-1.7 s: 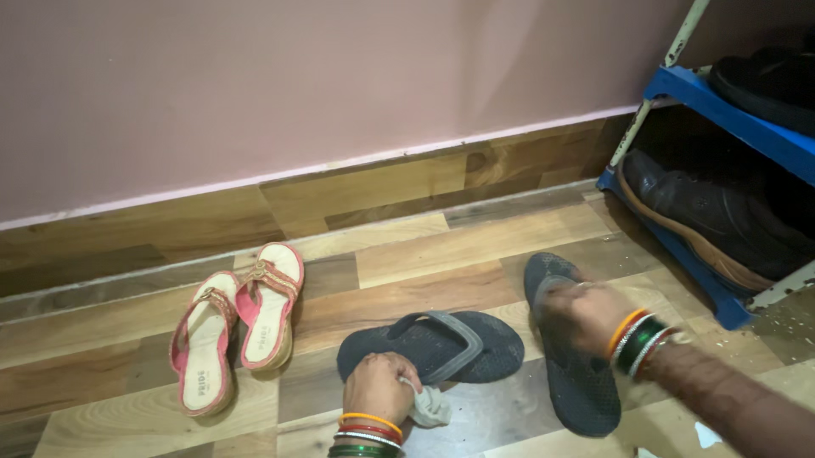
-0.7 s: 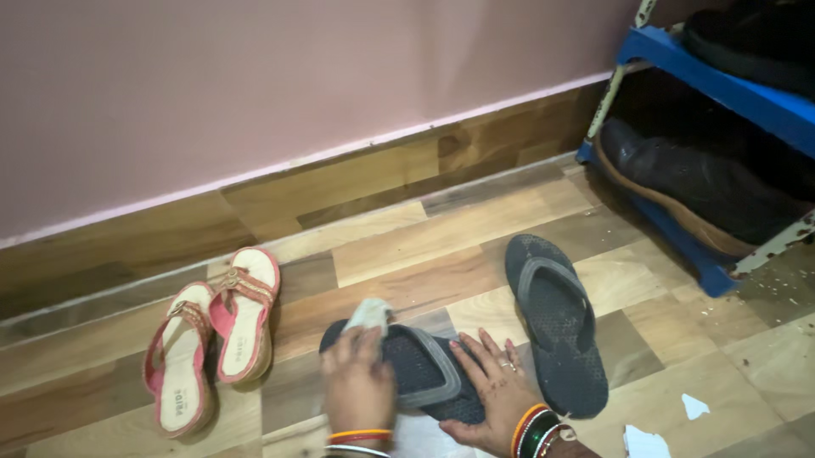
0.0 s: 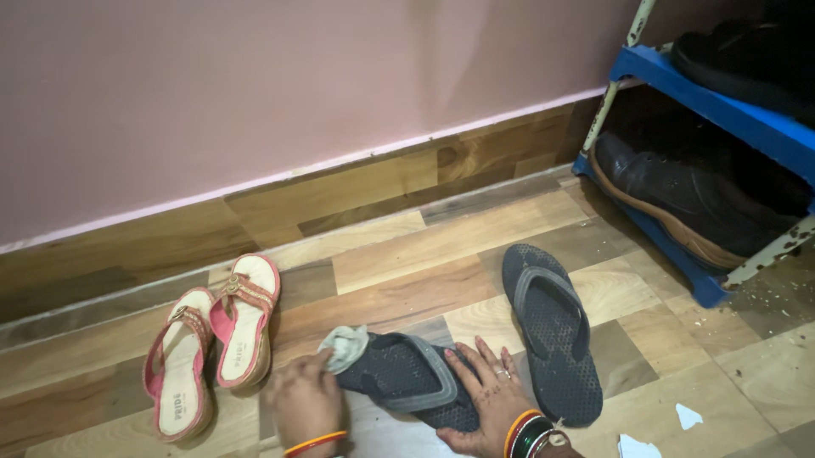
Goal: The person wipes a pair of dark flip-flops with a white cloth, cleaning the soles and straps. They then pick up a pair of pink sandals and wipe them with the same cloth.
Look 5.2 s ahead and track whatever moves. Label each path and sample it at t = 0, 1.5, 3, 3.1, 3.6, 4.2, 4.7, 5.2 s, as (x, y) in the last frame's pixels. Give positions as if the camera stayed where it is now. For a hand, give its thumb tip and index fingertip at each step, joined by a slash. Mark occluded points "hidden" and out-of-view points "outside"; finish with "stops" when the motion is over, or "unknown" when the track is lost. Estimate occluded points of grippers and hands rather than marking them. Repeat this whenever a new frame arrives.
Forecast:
white cloth: (344, 346) (360, 333) (510, 325) (449, 310) (439, 315) (427, 308) (344, 301) (414, 306)
dark flip-flop: (407, 377) (415, 373) (441, 320) (472, 336) (449, 346) (393, 330) (401, 321) (459, 329)
left hand: (336, 370)/(336, 350) (337, 356)/(344, 326) (498, 377)/(531, 359) (440, 345)/(459, 324) (431, 349)/(447, 325) (424, 336)/(403, 285) (345, 306)/(331, 274) (433, 344)/(433, 317)
right hand: (445, 436)/(452, 347) (443, 423)/(456, 349) (513, 362)/(534, 348) (508, 375)/(512, 355) (499, 373)/(492, 343) (444, 347)/(467, 331) (396, 347)/(400, 298) (429, 349)/(432, 332)

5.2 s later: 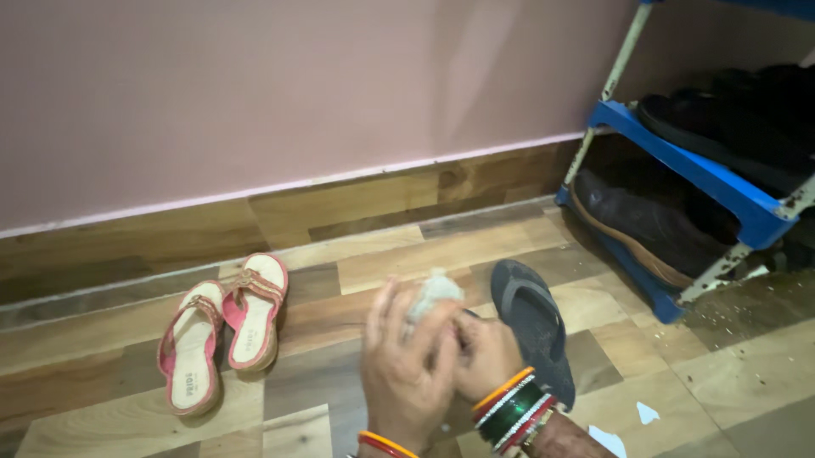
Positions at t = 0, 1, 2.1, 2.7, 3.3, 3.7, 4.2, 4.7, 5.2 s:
white cloth: (434, 296) (377, 346) (418, 345) (424, 326) (384, 314) (335, 322) (358, 296) (352, 318) (357, 338)
dark flip-flop: (461, 328) (433, 348) (409, 376) (411, 354) (404, 345) (388, 327) (404, 315) (396, 311) (396, 310)
left hand: (448, 329)/(450, 305) (361, 315)/(361, 310) (428, 364)/(428, 342) (420, 348)/(424, 325) (384, 331)/(382, 311) (336, 326)/(334, 308) (355, 313)/(348, 287) (349, 324)/(347, 303) (350, 346)/(345, 318)
right hand: (434, 344)/(437, 330) (390, 374)/(392, 337) (456, 402)/(468, 382) (442, 385)/(453, 366) (431, 360)/(431, 339) (395, 325)/(390, 292) (386, 333)/(386, 298) (390, 331)/(380, 299) (396, 325)/(388, 293)

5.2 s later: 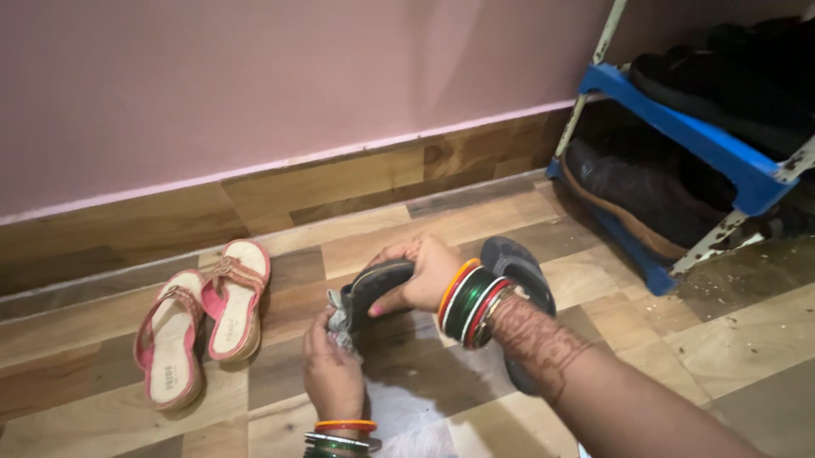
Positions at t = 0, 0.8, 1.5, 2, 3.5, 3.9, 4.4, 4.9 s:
white cloth: (340, 322) (361, 265) (346, 274) (391, 270) (361, 336) (400, 304) (405, 377) (378, 322)
dark flip-flop: (377, 291) (393, 268) (388, 270) hidden (419, 294) (467, 297) (447, 334) (431, 359)
left hand: (333, 331)/(327, 302) (352, 301)/(353, 270) (342, 310)/(336, 279) (394, 282)/(381, 248) (360, 329)/(359, 306) (410, 326)/(414, 316) (402, 363)/(402, 331) (390, 358)/(395, 324)
right hand: (377, 307)/(368, 274) (368, 278)/(361, 255) (375, 290)/(367, 266) (373, 292)/(367, 270) (460, 265)/(437, 249) (546, 239)/(513, 233) (504, 345)/(504, 293) (475, 347)/(469, 334)

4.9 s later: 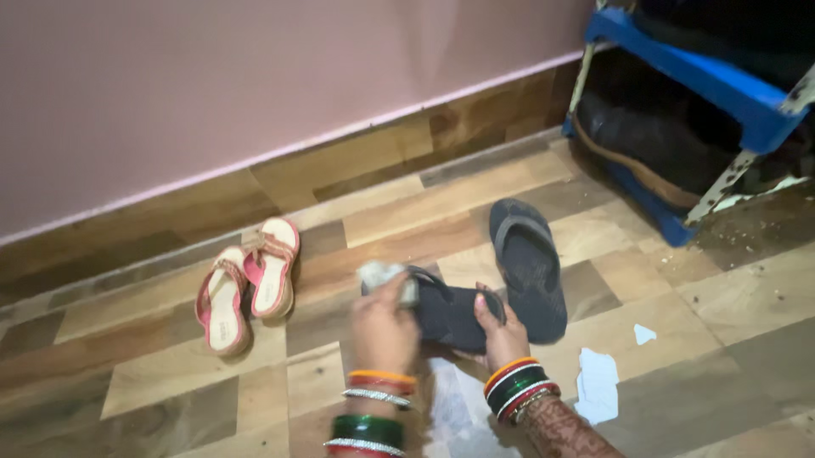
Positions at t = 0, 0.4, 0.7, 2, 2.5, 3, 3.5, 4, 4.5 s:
white cloth: (385, 280) (402, 295) (442, 295) (463, 348) (426, 310) (402, 300) (395, 281) (340, 277) (365, 258)
dark flip-flop: (439, 313) (425, 312) (413, 311) (418, 314) (430, 317) (424, 320) stops
left hand: (396, 311)/(400, 282) (417, 309)/(419, 289) (445, 328)/(454, 319) (454, 345)/(451, 338) (404, 329)/(413, 311) (381, 322)/(386, 301) (388, 300)/(390, 277) (360, 309)/(359, 290) (390, 292)/(393, 279)
right hand: (478, 301)/(476, 289) (474, 305)/(463, 302) (482, 306)/(467, 318) (481, 313)/(475, 329) (462, 319)/(475, 319) stops

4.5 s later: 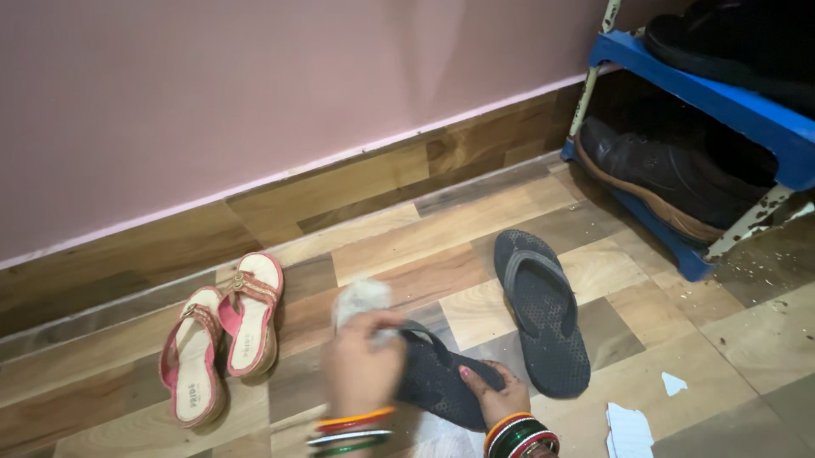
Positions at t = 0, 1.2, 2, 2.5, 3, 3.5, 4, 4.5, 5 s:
white cloth: (363, 305) (448, 353) (354, 325) (374, 346) (390, 375) (438, 355) (367, 339) (359, 319) (288, 325)
dark flip-flop: (427, 371) (421, 364) (426, 369) (428, 363) (422, 354) (417, 356) (428, 370) (441, 355) (532, 271)
left hand: (393, 345)/(395, 329) (446, 373)/(421, 341) (377, 356)/(372, 341) (432, 361)/(415, 333) (461, 390)/(459, 390) (437, 366)/(418, 337) (365, 328)/(342, 299) (347, 310)/(339, 309) (265, 321)/(268, 314)
right hand: (465, 370)/(474, 365) (474, 375)/(479, 366) (468, 370)/(482, 366) (467, 370)/(476, 367) (468, 374)/(476, 372) (462, 372)/(471, 370) (464, 372)/(474, 371) (481, 362)/(494, 366) (555, 287)/(550, 311)

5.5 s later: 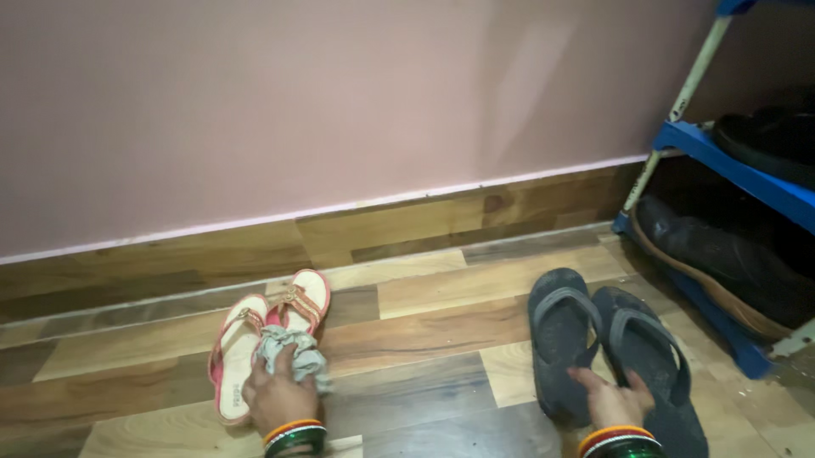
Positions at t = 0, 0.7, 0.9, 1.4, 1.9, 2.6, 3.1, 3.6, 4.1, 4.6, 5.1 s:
white cloth: (293, 354) (409, 391) (412, 379) (445, 383) (478, 414) (477, 396) (487, 423) (538, 374) (570, 316) (591, 312) (557, 312)
pink sandal: (297, 321) (457, 437) (462, 441) (469, 439) (475, 439) (496, 414) (514, 384) (557, 356) (582, 332) (578, 344) (550, 335)
left hand: (310, 375)/(292, 343) (390, 418)/(408, 390) (423, 425)/(420, 377) (430, 416)/(444, 401) (444, 421)/(470, 395) (470, 417)/(472, 399) (511, 396)/(507, 363) (548, 375)/(542, 333) (578, 412)/(569, 343) (592, 407)/(603, 349) (532, 377)/(531, 330)
right hand: (577, 370)/(630, 382) outside/(501, 411) outside/(505, 412) outside/(515, 417) outside/(512, 409) (494, 451)/(490, 408) (514, 365)/(520, 307) (605, 297)/(529, 285) (625, 266)/(551, 262) (625, 280)/(550, 283) (583, 274)/(534, 273)

